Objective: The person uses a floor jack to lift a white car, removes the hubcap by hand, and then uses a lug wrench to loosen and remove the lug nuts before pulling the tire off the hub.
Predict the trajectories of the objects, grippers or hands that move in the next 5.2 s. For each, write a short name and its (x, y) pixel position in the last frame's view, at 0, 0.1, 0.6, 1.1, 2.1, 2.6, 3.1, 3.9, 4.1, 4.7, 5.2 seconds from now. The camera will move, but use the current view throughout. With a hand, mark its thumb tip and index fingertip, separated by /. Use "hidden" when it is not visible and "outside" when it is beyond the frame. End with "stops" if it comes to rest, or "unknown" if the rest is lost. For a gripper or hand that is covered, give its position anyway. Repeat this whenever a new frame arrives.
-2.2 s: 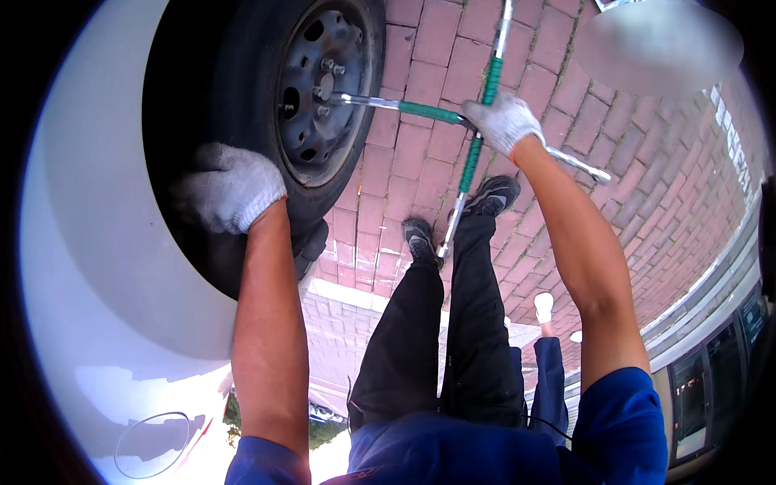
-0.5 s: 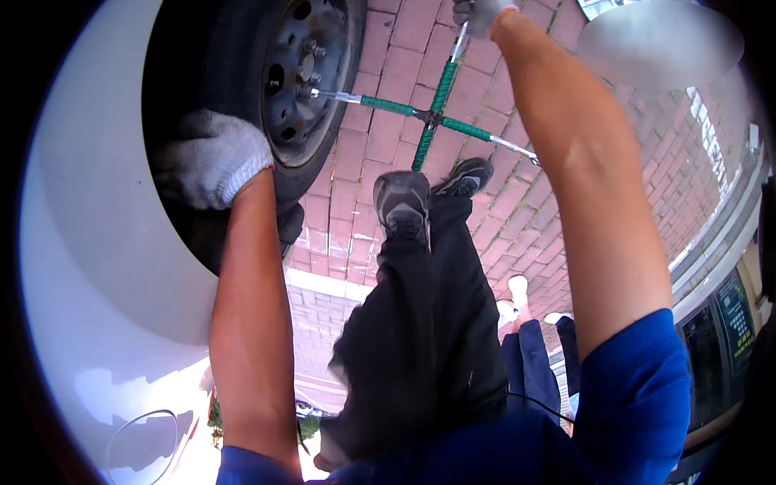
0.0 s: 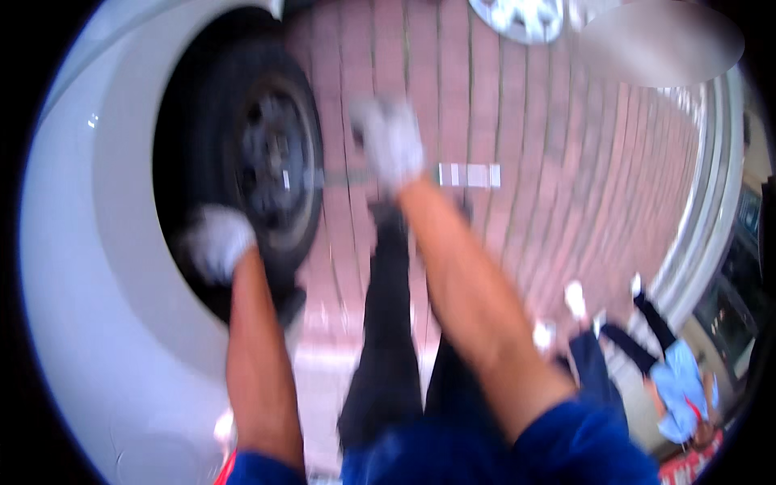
cross lug wrench with green grips: (390, 177) (389, 95) (419, 152) (421, 164) (420, 122) (407, 112) (403, 126) (403, 113) (429, 111) (410, 160) (419, 153)
left hand: (211, 182)/(191, 198) (196, 129)/(172, 152) (199, 180)/(177, 214) (203, 174)/(181, 203) (198, 202)/(184, 236) (207, 210)/(180, 237) (212, 218)/(192, 238) (201, 179)/(177, 211) (239, 182)/(211, 204) (223, 238)/(207, 266) (219, 247)/(188, 270)
right hand: (359, 83)/(360, 82) (360, 38)/(356, 41) (398, 75)/(393, 86) (391, 236)/(406, 242) (406, 112)/(426, 116) (396, 101)/(415, 105) (393, 109)/(410, 115) (375, 6)/(378, 18) (393, 81)/(400, 75) (397, 156)/(413, 152) (404, 146)/(425, 152)

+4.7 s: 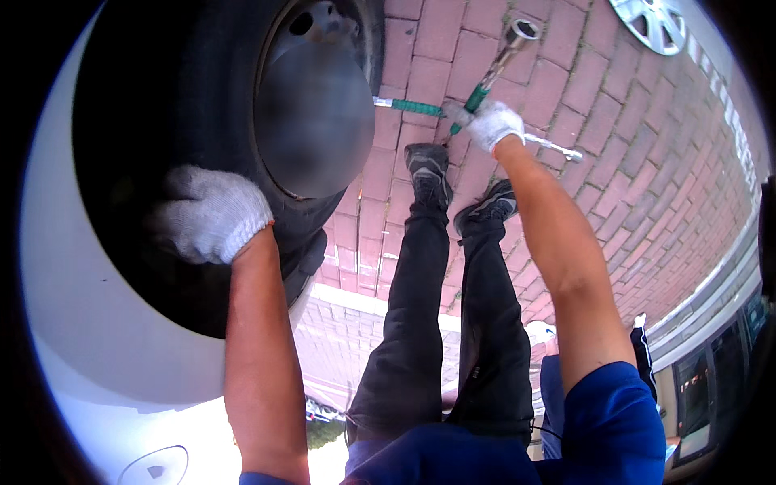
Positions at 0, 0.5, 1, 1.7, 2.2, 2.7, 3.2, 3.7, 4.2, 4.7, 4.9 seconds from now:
cross lug wrench with green grips: (463, 115) (477, 107) (462, 111) (467, 124) (474, 235) (465, 166) (469, 154) (467, 148) (458, 135) (452, 127) (452, 127)
left hand: (182, 171)/(165, 206) (175, 183)/(134, 209) (173, 189)/(145, 210) (194, 206)/(173, 223) (191, 263)/(177, 278) (196, 249)/(174, 270) (198, 253)/(173, 271) (201, 258)/(177, 267) (204, 244)/(179, 263) (201, 210)/(181, 226) (207, 197)/(197, 208)
right hand: (447, 106)/(468, 108) (458, 93)/(484, 110) (444, 92)/(465, 114) (444, 57)/(445, 46) (423, 283)/(442, 250) (460, 153)/(469, 155) (465, 137)/(476, 153) (461, 134)/(473, 153) (446, 120)/(467, 132) (519, 231)/(524, 221) (587, 327)/(584, 322)

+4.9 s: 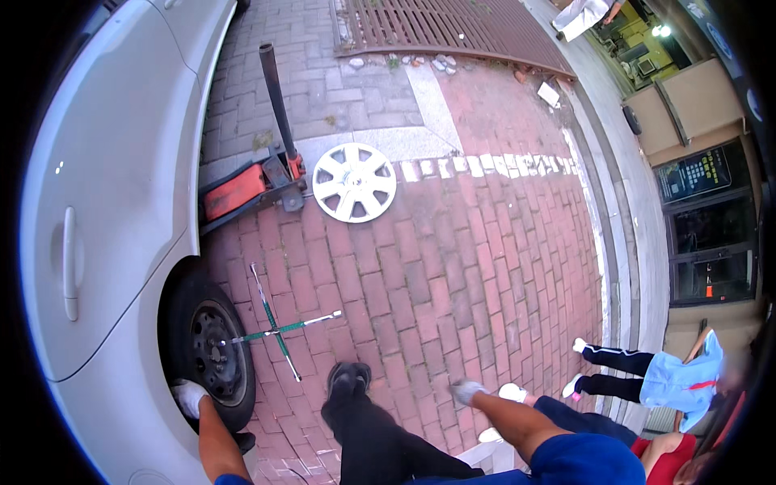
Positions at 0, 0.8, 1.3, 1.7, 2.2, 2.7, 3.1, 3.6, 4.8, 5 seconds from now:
silver hubcap: (354, 182) (354, 182) (354, 182) (354, 182) (354, 182) (390, 100) (396, 101) (395, 94) stops
orange and black floor jack: (261, 184) (261, 184) (275, 170) (277, 171) (279, 172) (274, 179) (278, 174) (272, 190) (262, 174) (258, 192)
left hand: (181, 376)/(176, 386) (307, 275)/(300, 280) (244, 72)/(235, 80) (256, 47)/(254, 57) (268, 48)/(264, 55) (243, 57)/(238, 68) (265, 56)/(257, 62) (250, 63)/(250, 72) (428, 84)/(431, 79) (437, 105)/(434, 99)
right hand: (453, 388)/(457, 388) (444, 178)/(445, 188) (420, 151)/(420, 152) (387, 161)/(385, 157) (371, 160)/(367, 163) (420, 107)/(418, 106) (430, 111)/(426, 111) (387, 82)/(388, 83) (378, 110)/(375, 110) (407, 135)/(404, 135)

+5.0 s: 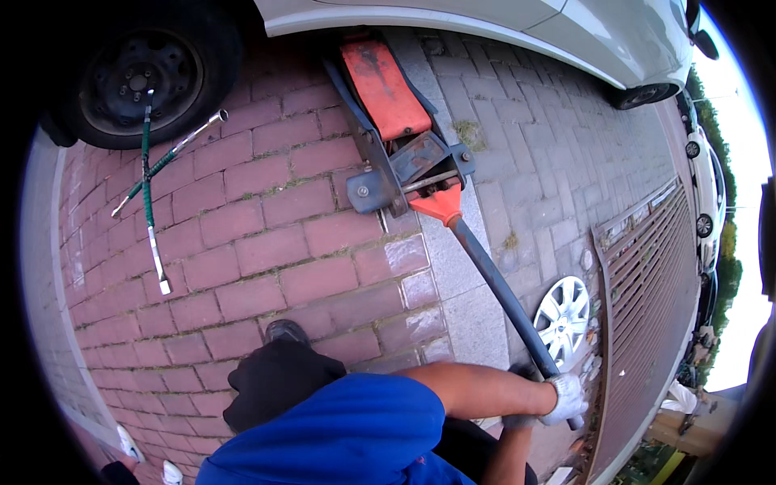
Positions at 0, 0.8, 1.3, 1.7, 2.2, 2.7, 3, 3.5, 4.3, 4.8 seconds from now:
orange and black floor jack: (400, 136) (412, 146) (425, 135) (433, 132) (443, 131) (448, 136) (439, 143) (420, 148) (458, 139) (494, 117)
left hand: (564, 416)/(572, 409) (517, 228)/(511, 235) (533, 214)/(541, 210) (530, 226)/(535, 224) (517, 257)/(516, 254) (525, 260)/(523, 258) (526, 265)/(521, 264) (516, 255)/(506, 253) (533, 340)/(525, 344) (628, 349)/(637, 343)
right hand: (510, 381)/(510, 375) (599, 345)/(611, 323) (634, 327)/(643, 310) (626, 333)/(634, 319) (549, 348)/(559, 344) (556, 341)/(568, 335) (561, 348)/(570, 338) (558, 357)/(570, 344) (549, 342)/(543, 335) (560, 342)/(553, 334)

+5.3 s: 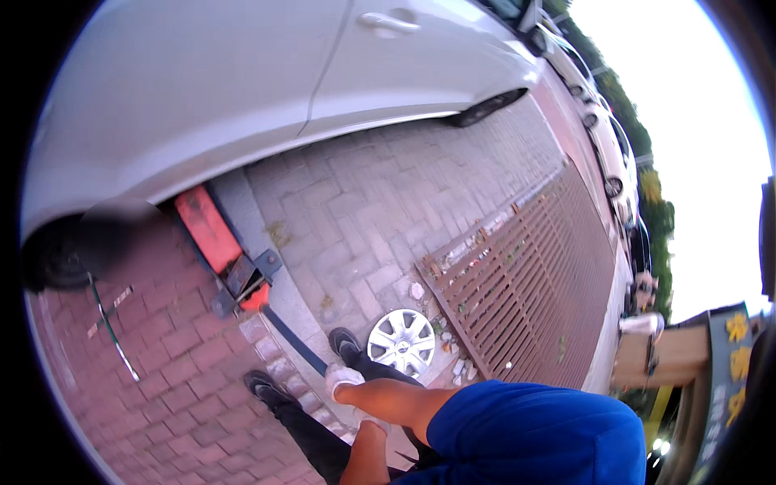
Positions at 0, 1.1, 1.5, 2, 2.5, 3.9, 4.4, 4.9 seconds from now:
orange and black floor jack: (227, 264) (223, 258) (225, 236) (224, 261) (217, 228) (228, 260) (230, 239) (223, 261)
left hand: (377, 381)/(382, 381) (376, 384)/(382, 388) (377, 387)/(371, 388) (375, 384)/(383, 388) (379, 391)/(375, 394) (389, 388)/(389, 395) (369, 385)/(369, 390) (305, 450)/(310, 446)
right hand: (332, 376)/(334, 373) (336, 376)/(340, 370) (336, 379)/(339, 370) (334, 377)/(337, 371) (335, 380)/(339, 371) (343, 384)/(346, 377) (336, 379)/(338, 371) (296, 334)/(295, 334)

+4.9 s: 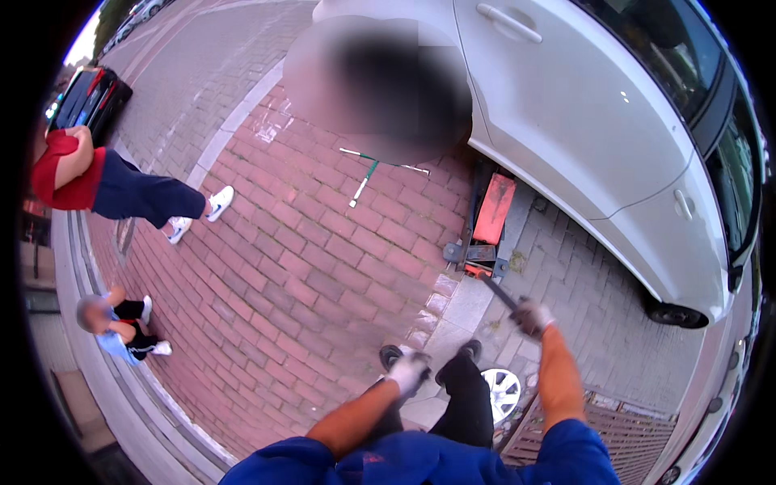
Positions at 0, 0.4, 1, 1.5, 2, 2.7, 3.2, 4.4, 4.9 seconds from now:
cross lug wrench with green grips: (376, 162) (376, 162) (374, 157) (370, 163) (368, 148) (362, 165) (358, 177) (364, 158) (366, 160)
left hand: (423, 362)/(425, 365) (299, 291)/(301, 293) (352, 205)/(349, 205) (364, 205)/(367, 210) (374, 200)/(376, 206) (373, 195)/(370, 200) (351, 209)/(348, 211) (351, 198)/(348, 200) (351, 199)/(348, 202)
right hand: (518, 308)/(512, 308) (514, 273)/(502, 271) (398, 200)/(387, 195) (381, 152)/(389, 147) (330, 160)/(334, 160) (307, 159)/(317, 156) (376, 182)/(376, 188) (352, 177)/(355, 184) (352, 175)/(350, 178)

